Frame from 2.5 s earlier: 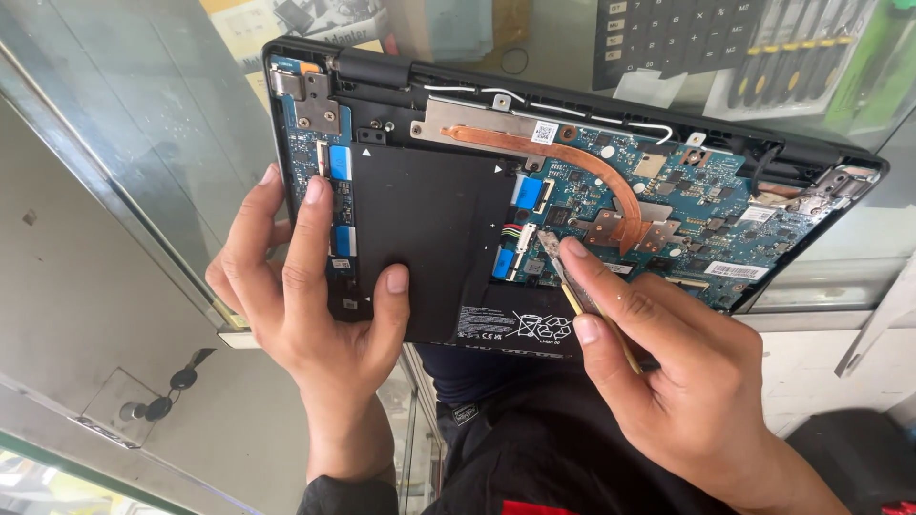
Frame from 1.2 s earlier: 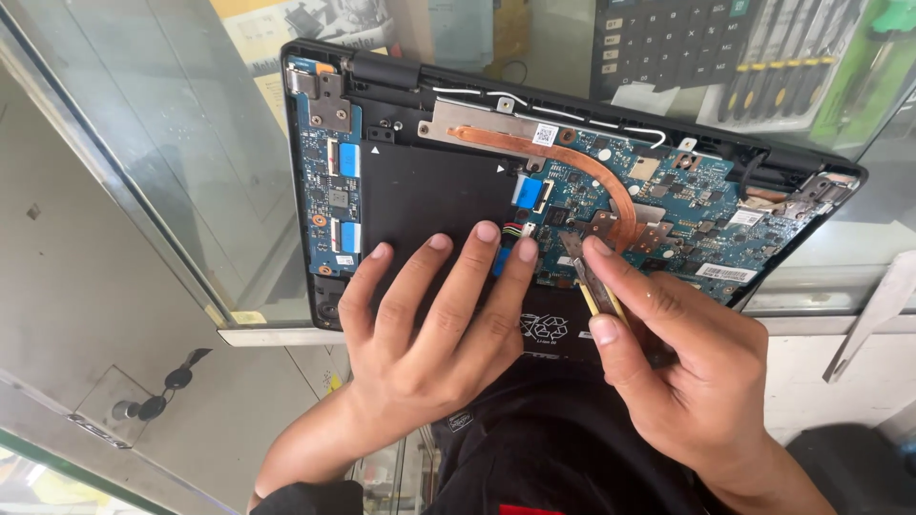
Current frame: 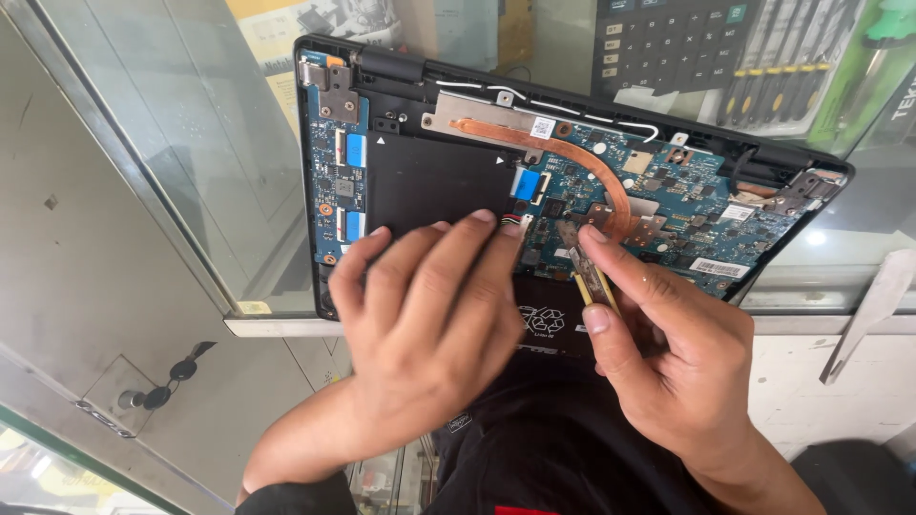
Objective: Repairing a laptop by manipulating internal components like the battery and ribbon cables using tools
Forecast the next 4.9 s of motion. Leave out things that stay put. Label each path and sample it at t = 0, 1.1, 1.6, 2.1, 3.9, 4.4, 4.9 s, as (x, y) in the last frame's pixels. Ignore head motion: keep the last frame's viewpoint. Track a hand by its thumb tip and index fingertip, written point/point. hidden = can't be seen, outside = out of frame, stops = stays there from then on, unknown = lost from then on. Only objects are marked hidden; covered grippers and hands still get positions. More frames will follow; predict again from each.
open laptop with exposed motherboard: (551, 197) (574, 221) (574, 221) (555, 226) (551, 227) (510, 259) (530, 249)
yellow utility knife: (594, 283) (701, 315) (616, 296) (577, 306) hidden outside outside
left hand: (489, 277)/(518, 231) (526, 237)/(529, 254) (492, 211)/(570, 166) (533, 237)/(512, 149) (412, 304)/(346, 242) (339, 397)/(264, 331) (428, 344)/(352, 306)
right hand: (595, 304)/(594, 240) (694, 302)/(703, 231) (629, 316)/(631, 253) (583, 312)/(568, 253) outside/(911, 216) outside outside

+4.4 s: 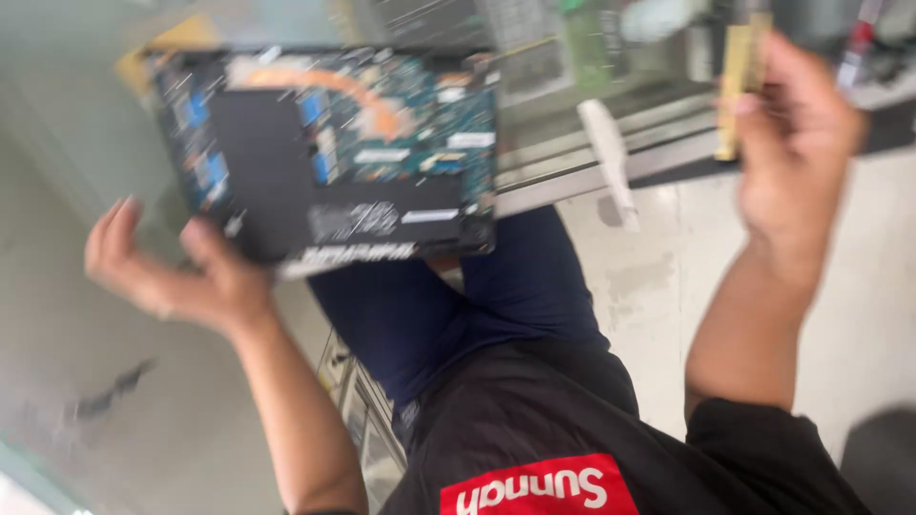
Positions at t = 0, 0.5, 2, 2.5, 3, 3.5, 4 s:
open laptop with exposed motherboard: (336, 154) (355, 150) (353, 144) (360, 134) (360, 134) (360, 131) (356, 128)
black L-shaped laptop battery: (279, 186) (279, 186) (287, 187) (289, 170) (287, 168) (283, 161) (288, 157)
yellow utility knife: (740, 79) outside outside outside hidden hidden hidden
left hand: (187, 226)/(136, 206) (293, 237)/(221, 209) (258, 229)/(183, 201) (252, 172)/(221, 152) (245, 168)/(223, 115) (234, 163)/(212, 106) (233, 168)/(205, 109)
right hand: (735, 92)/(756, 32) outside (403, 243)/(416, 195) (405, 238)/(415, 183) (340, 97)/(316, 97) (340, 97)/(328, 101) (335, 95)/(321, 96)

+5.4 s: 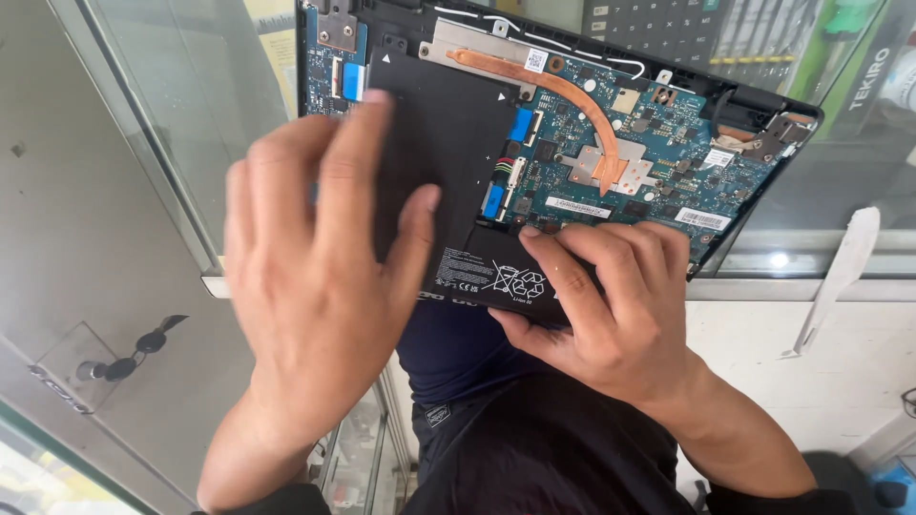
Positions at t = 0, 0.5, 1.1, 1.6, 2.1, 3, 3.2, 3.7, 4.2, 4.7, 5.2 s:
open laptop with exposed motherboard: (537, 164) (564, 159) (577, 169) (542, 171) (561, 192) (581, 189) (581, 188) (576, 187) (598, 188) (587, 186) (527, 165)
black L-shaped laptop battery: (444, 186) (424, 165) (408, 165) (386, 183) (444, 209) (458, 255) (459, 258) (462, 254) (499, 267) (448, 213) (448, 213)
left hand: (425, 175)/(371, 102) (488, 145)/(513, 166) (495, 137)/(502, 182) (482, 193)/(467, 156) (518, 192)/(519, 149) (503, 182)/(518, 150) (494, 177)/(516, 156) (494, 183)/(516, 155) (599, 151)/(544, 203) (525, 136)/(543, 128) (287, 217)/(233, 145)
right hand: (491, 309)/(529, 234) (500, 310)/(538, 241) (506, 302)/(536, 234) (517, 309)/(538, 239) (637, 328)/(674, 272) (697, 279)/(713, 247) (694, 277)/(709, 248) (693, 275)/(708, 247) (697, 274)/(709, 247) (694, 259)/(704, 228) (572, 139)/(553, 168)

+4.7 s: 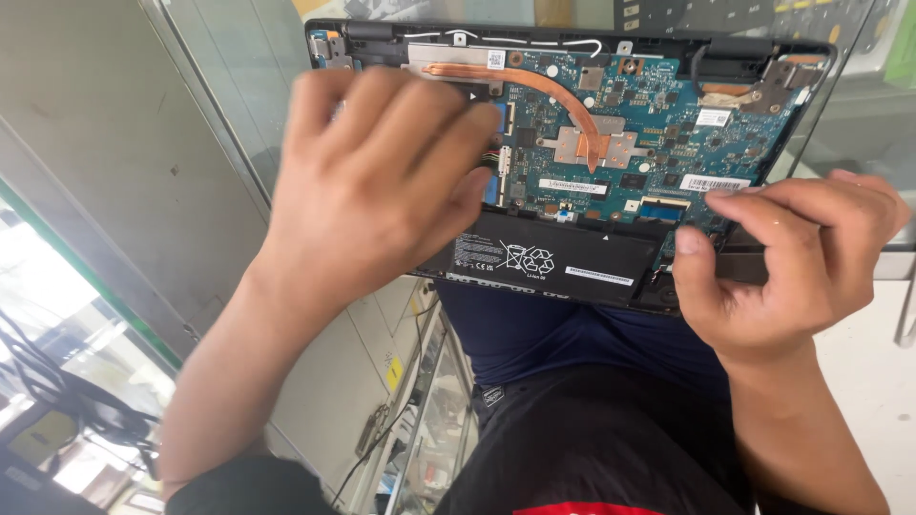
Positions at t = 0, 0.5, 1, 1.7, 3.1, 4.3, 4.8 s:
open laptop with exposed motherboard: (551, 169) (519, 156) (506, 148) (501, 143) (503, 147) (522, 180) (538, 178)
black L-shaped laptop battery: (479, 240) (479, 240) (479, 240) (479, 240) (479, 240) (464, 209) (462, 224)
left hand: (466, 132)/(481, 123) (296, 222)/(266, 171) (290, 208)/(262, 166) (287, 202)/(267, 164) (294, 204)/(292, 164) (317, 211)/(299, 202) (377, 226)/(365, 217)
right hand: (692, 232)/(716, 198) (537, 125)/(525, 155) (529, 121)/(530, 156) (512, 147)/(504, 184) (531, 156)/(500, 158) (584, 260)/(594, 200) (565, 260)/(570, 214)

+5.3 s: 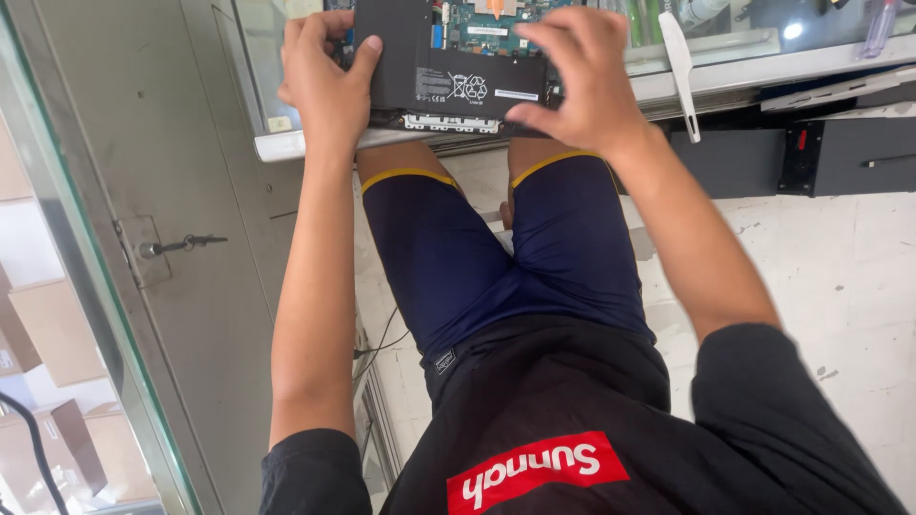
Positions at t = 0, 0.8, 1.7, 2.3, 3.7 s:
left hand: (371, 45)/(358, 28) (338, 70)/(320, 48) (343, 64)/(327, 52) (343, 75)/(310, 67) (709, 233)/(657, 233)
right hand: (516, 116)/(525, 33) (607, 90)/(598, 91) (586, 205)/(577, 215) (562, 238)/(556, 219) (892, 375)/(863, 368)

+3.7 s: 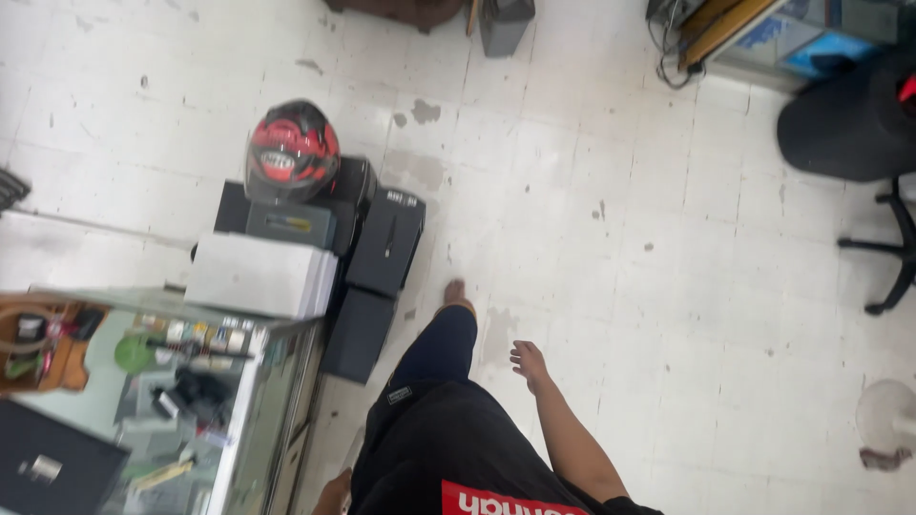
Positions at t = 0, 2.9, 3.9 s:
left hand: (352, 462)/(345, 484) outside outside
right hand: (515, 341)/(512, 342) outside outside

